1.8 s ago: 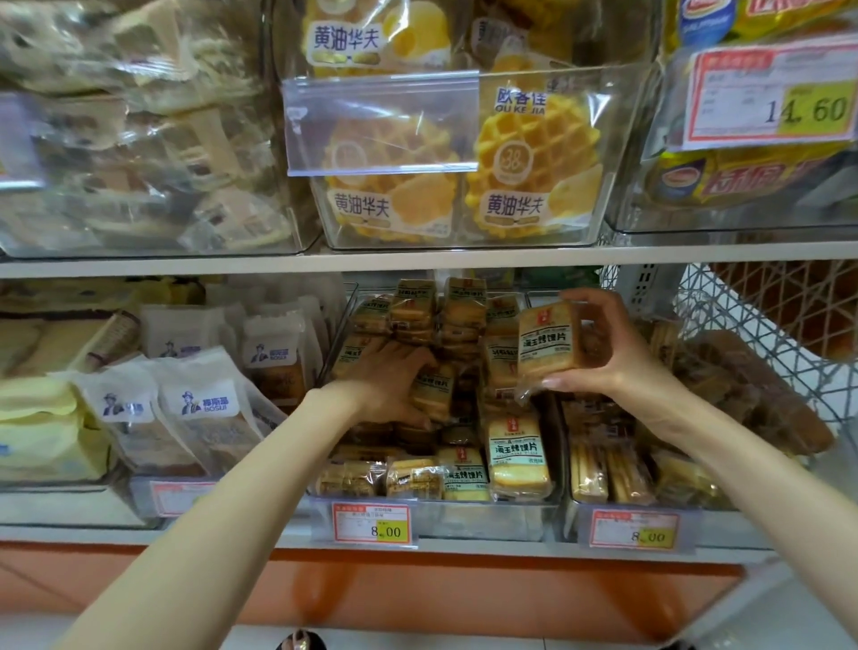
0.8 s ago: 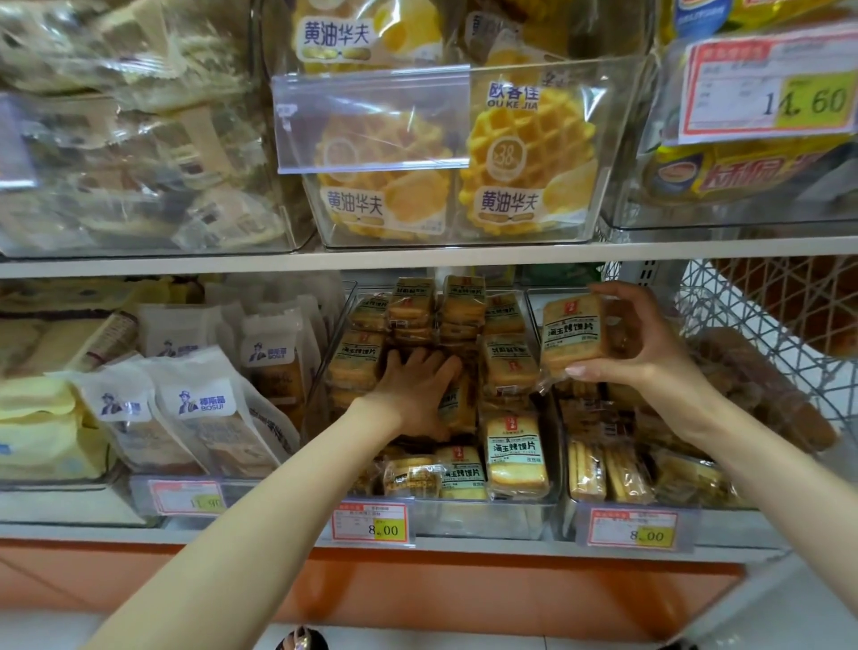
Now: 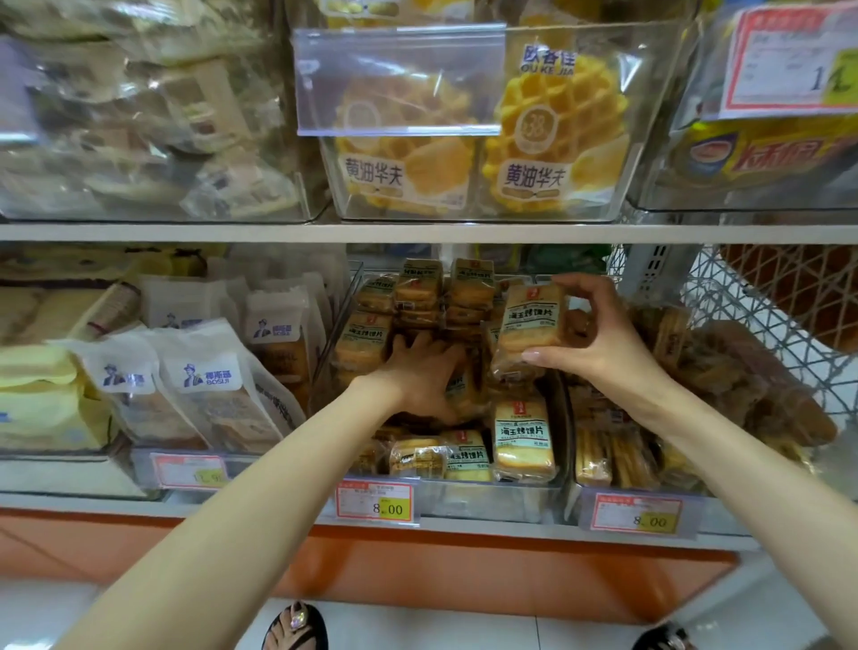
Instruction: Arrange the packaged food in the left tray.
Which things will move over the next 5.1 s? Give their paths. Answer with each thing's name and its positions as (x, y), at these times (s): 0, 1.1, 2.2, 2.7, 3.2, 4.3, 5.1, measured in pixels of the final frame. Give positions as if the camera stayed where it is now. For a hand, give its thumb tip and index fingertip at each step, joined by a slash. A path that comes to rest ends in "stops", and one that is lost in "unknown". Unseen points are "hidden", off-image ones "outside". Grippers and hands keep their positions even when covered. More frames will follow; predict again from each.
wrapped toasted bun slices packet: (530, 326) (465, 326) (464, 373) stops
wrapped toasted bun slices packet: hidden hidden (513, 343) (511, 347) (536, 299) (509, 366) (504, 359)
left hand: (463, 419)/(469, 353) (452, 295)/(465, 313) (462, 375)/(454, 332) (455, 390)/(470, 344) (474, 365)/(478, 342) (426, 395)/(412, 344) (446, 387)/(459, 330)
right hand: (520, 356)/(551, 278) (477, 354)/(486, 285) (519, 367)/(515, 307) (497, 382)/(501, 305) (519, 333)/(543, 258) (511, 378)/(497, 348) (503, 370)/(496, 323)

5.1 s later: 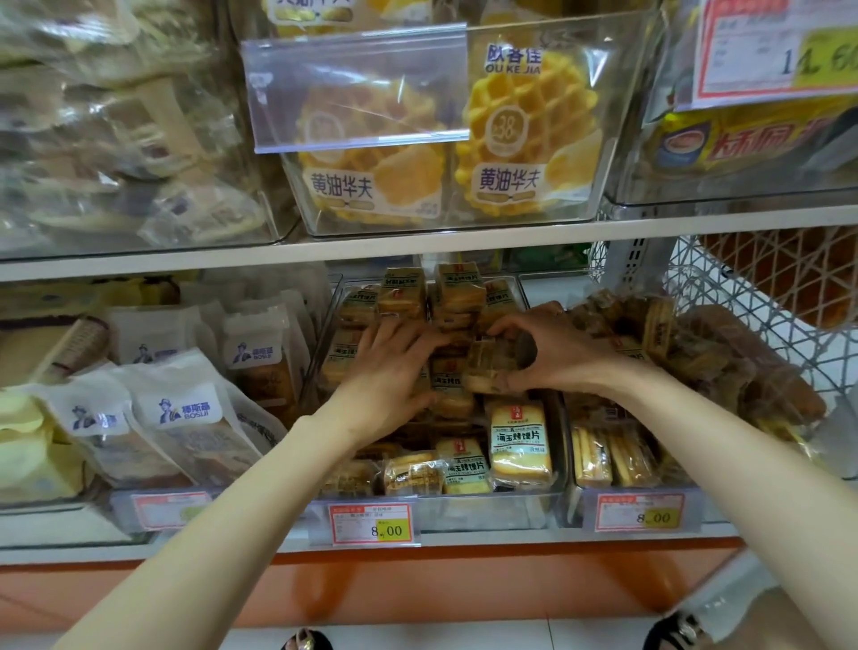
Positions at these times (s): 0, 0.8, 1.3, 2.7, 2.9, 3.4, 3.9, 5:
wrapped toasted bun slices packet: (493, 365) (485, 346) (467, 357) (502, 369) stops
wrapped toasted bun slices packet: (519, 441) (519, 441) (519, 441) (519, 441) (519, 441) (519, 441) (500, 449) (452, 370)
left hand: (438, 397)/(445, 338) (486, 328)/(478, 321) (468, 323)/(450, 313) (461, 393)/(442, 343) (463, 409)/(447, 346) (456, 407)/(446, 343) (463, 415)/(453, 345) (352, 413)/(357, 354)
right hand: (494, 376)/(483, 328) (488, 387)/(490, 295) (492, 391)/(480, 279) (516, 364)/(509, 345) (521, 366)/(514, 354) (523, 373)/(515, 360) (501, 438)/(488, 401) (458, 378)/(453, 345)

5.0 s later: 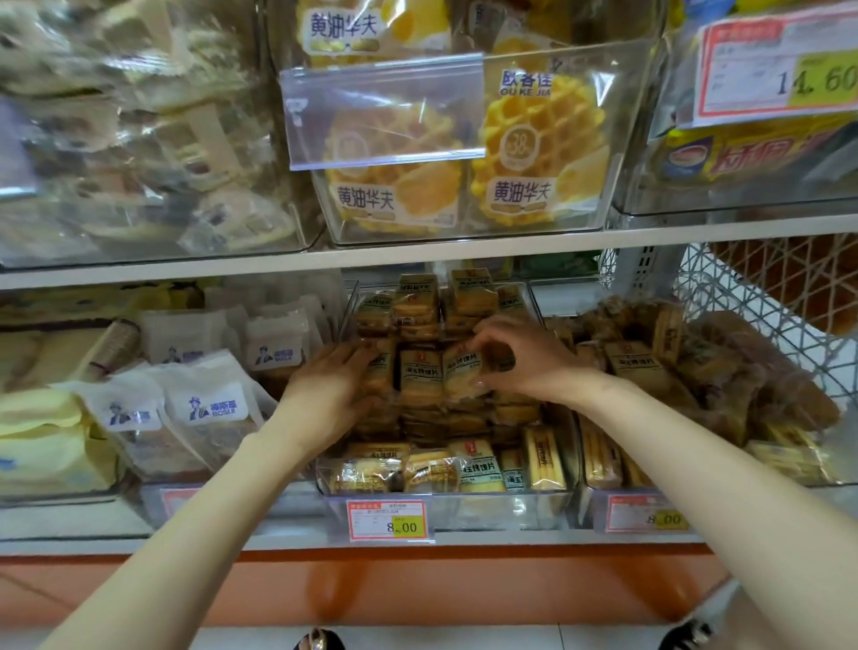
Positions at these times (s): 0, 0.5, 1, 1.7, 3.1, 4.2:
wrapped toasted bun slices packet: (365, 474) (365, 474) (365, 474) (374, 470) (409, 383) (501, 356)
wrapped toasted bun slices packet: (432, 470) (432, 470) (432, 470) (429, 470) (539, 324) hidden
left hand: (368, 413)/(373, 357) (371, 438)/(362, 365) (389, 392)/(374, 323) (382, 497)/(372, 442) (400, 361)/(389, 353) (420, 452)/(411, 408)
right hand: (470, 381)/(465, 349) (469, 386)/(475, 350) (507, 395)/(512, 351) (419, 486)/(408, 440) (549, 348)/(554, 315) (496, 359)/(508, 326)

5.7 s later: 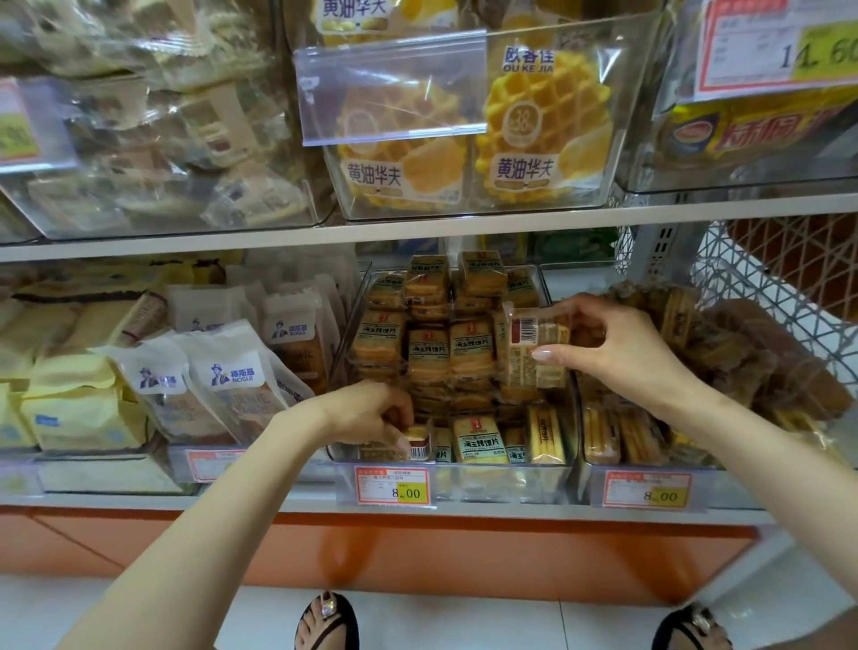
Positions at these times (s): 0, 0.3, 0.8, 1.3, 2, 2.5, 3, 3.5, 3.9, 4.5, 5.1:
wrapped toasted bun slices packet: (535, 348) (549, 323) (543, 329) (541, 328) (553, 327) (557, 328) (563, 330) (545, 326) (487, 345) (406, 352) (417, 422)
wrapped toasted bun slices packet: (402, 444) (424, 414) (405, 422) (410, 378) (419, 413) (425, 430) (391, 439) (384, 442) stops
left hand: (414, 439)/(415, 422) (424, 422)/(423, 391) (393, 428)/(407, 390) (398, 364)/(392, 314) (432, 370)/(421, 365) (454, 394)/(449, 394) (382, 412)/(414, 402) (403, 412)/(427, 406) (459, 333)/(471, 338) (401, 343)/(382, 315) (420, 403)/(391, 401)
right hand: (533, 348)/(537, 313) (549, 326)/(556, 295) (540, 329)/(547, 300) (538, 327)/(547, 297) (547, 328)/(555, 296) (547, 329)/(556, 299) (549, 330)/(559, 299) (545, 328)/(550, 299) (514, 360)/(490, 327) (523, 343)/(505, 316) (526, 345)/(505, 322)

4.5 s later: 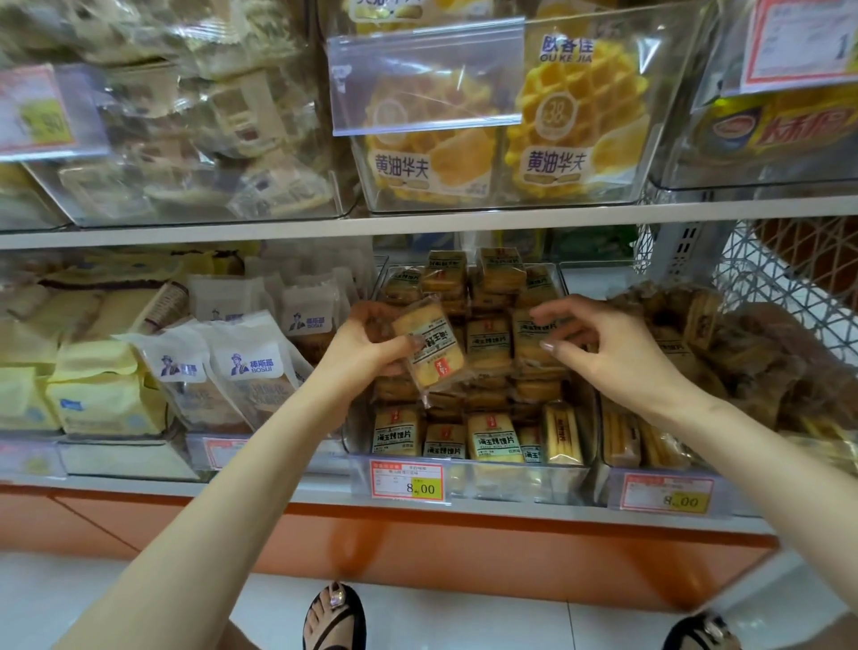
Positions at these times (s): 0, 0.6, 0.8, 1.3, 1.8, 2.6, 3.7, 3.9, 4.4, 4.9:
wrapped toasted bun slices packet: (432, 346) (439, 416) (450, 420) (456, 430) (448, 432) stops
wrapped toasted bun slices packet: (539, 342) (539, 342) (539, 342) (539, 342) (539, 342) (539, 342) (540, 314) (545, 306) (569, 309) (530, 329)
wrapped toasted bun slices packet: (562, 433) (562, 433) (562, 433) (562, 433) (562, 433) (564, 437) (484, 402) (508, 402) (500, 421) (492, 439)
left hand: (419, 337)/(400, 309) (436, 399)/(408, 396) (447, 424)/(424, 413) (439, 429)/(426, 412) (442, 422)/(437, 416) (569, 411)/(538, 424) (469, 403)/(479, 387) (496, 400)/(493, 375) (532, 417)/(525, 392) (423, 341)/(401, 284)
right hand: (543, 341)/(526, 313) (546, 343)/(526, 320) (550, 341)/(532, 320) (569, 334)/(554, 317) (584, 336)/(568, 320) (597, 346)/(581, 334) (523, 341)/(537, 285) (530, 332)/(548, 280) (554, 331)/(570, 283) (516, 358)/(522, 303)

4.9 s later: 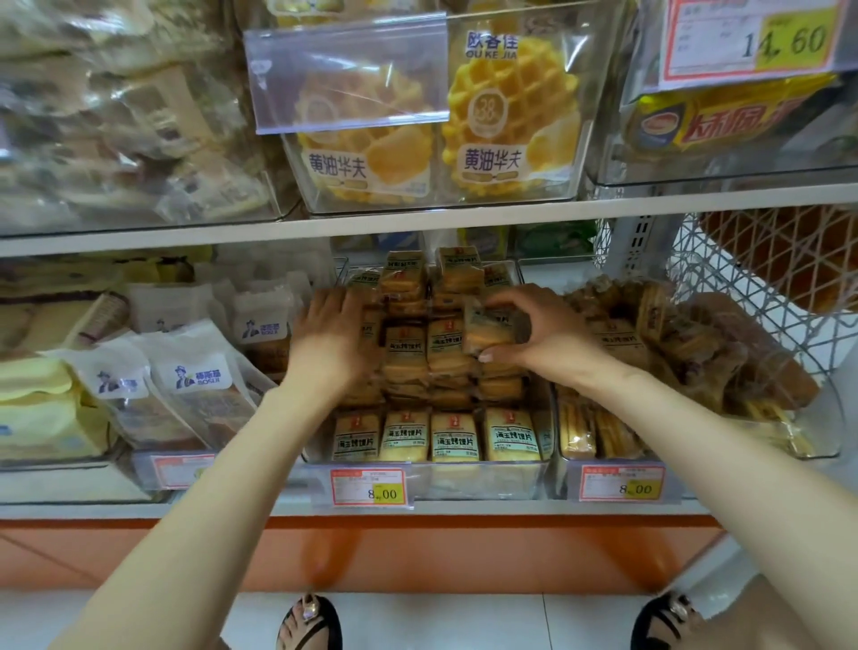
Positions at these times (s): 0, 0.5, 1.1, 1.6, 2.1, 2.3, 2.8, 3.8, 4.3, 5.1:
wrapped toasted bun slices packet: (489, 327) (498, 330) (499, 334) (498, 335) (447, 369) (409, 412) (399, 425) (402, 426) (402, 426) hidden
wrapped toasted bun slices packet: (365, 335) (359, 339) (348, 409) (361, 428) (350, 437) (342, 433) stops
wrapped toasted bun slices packet: (402, 272) (402, 272) (402, 272) (402, 272) (402, 272) (402, 272) (402, 272) (406, 276) (438, 341) (458, 425)
wrapped toasted bun slices packet: (460, 269) (460, 269) (460, 269) (460, 269) (460, 269) (460, 269) (460, 269) (459, 271) (507, 320) (513, 422)
left hand: (382, 344)/(358, 286) (369, 368)/(353, 296) (364, 464)/(343, 391) (345, 463)/(341, 433) (361, 441)/(377, 425) (355, 394)/(362, 387) (364, 387)/(382, 374) (426, 313)/(406, 250) (466, 380)/(435, 301) (461, 442)/(457, 393)
right hand: (475, 357)/(480, 301) (489, 359)/(485, 309) (492, 356)/(485, 305) (493, 357)/(490, 307) (448, 383)/(439, 332) (404, 435)/(408, 382) (401, 447)/(410, 419) (452, 299)/(451, 233) (489, 353)/(480, 281) (513, 435)/(496, 393)

